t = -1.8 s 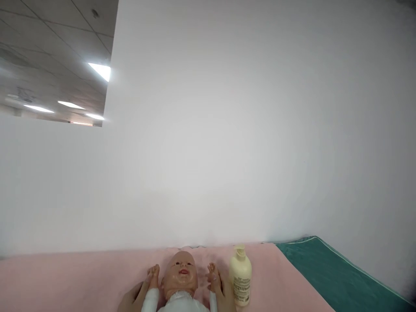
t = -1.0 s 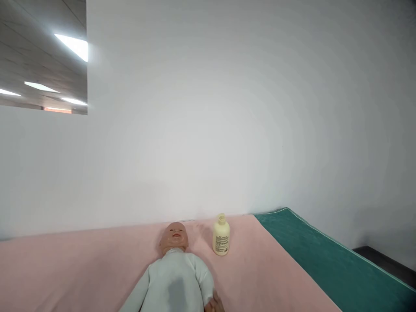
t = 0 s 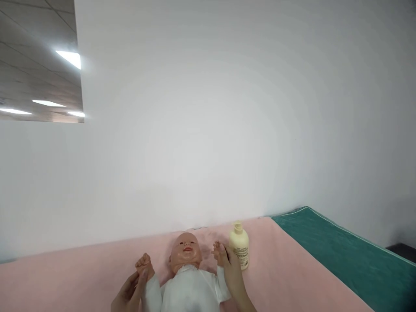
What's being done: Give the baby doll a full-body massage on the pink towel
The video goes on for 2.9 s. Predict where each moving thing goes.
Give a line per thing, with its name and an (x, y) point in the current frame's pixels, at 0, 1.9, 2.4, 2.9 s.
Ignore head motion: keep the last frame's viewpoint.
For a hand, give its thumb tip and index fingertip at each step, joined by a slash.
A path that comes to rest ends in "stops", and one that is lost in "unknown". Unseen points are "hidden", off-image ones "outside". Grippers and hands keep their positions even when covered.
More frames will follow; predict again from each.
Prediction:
baby doll in white outfit: (188, 288) (189, 307) (188, 284) (188, 281)
right hand: (220, 242)/(214, 244) (177, 250)/(175, 250) (229, 255)/(222, 247) (211, 239)/(208, 247)

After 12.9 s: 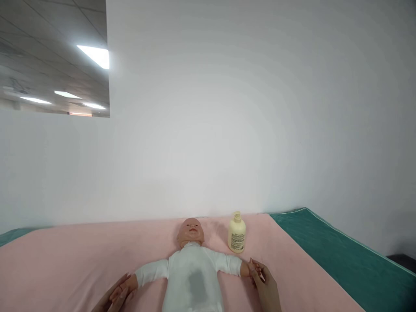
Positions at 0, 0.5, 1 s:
baby doll in white outfit: (192, 277) (192, 277) (190, 311)

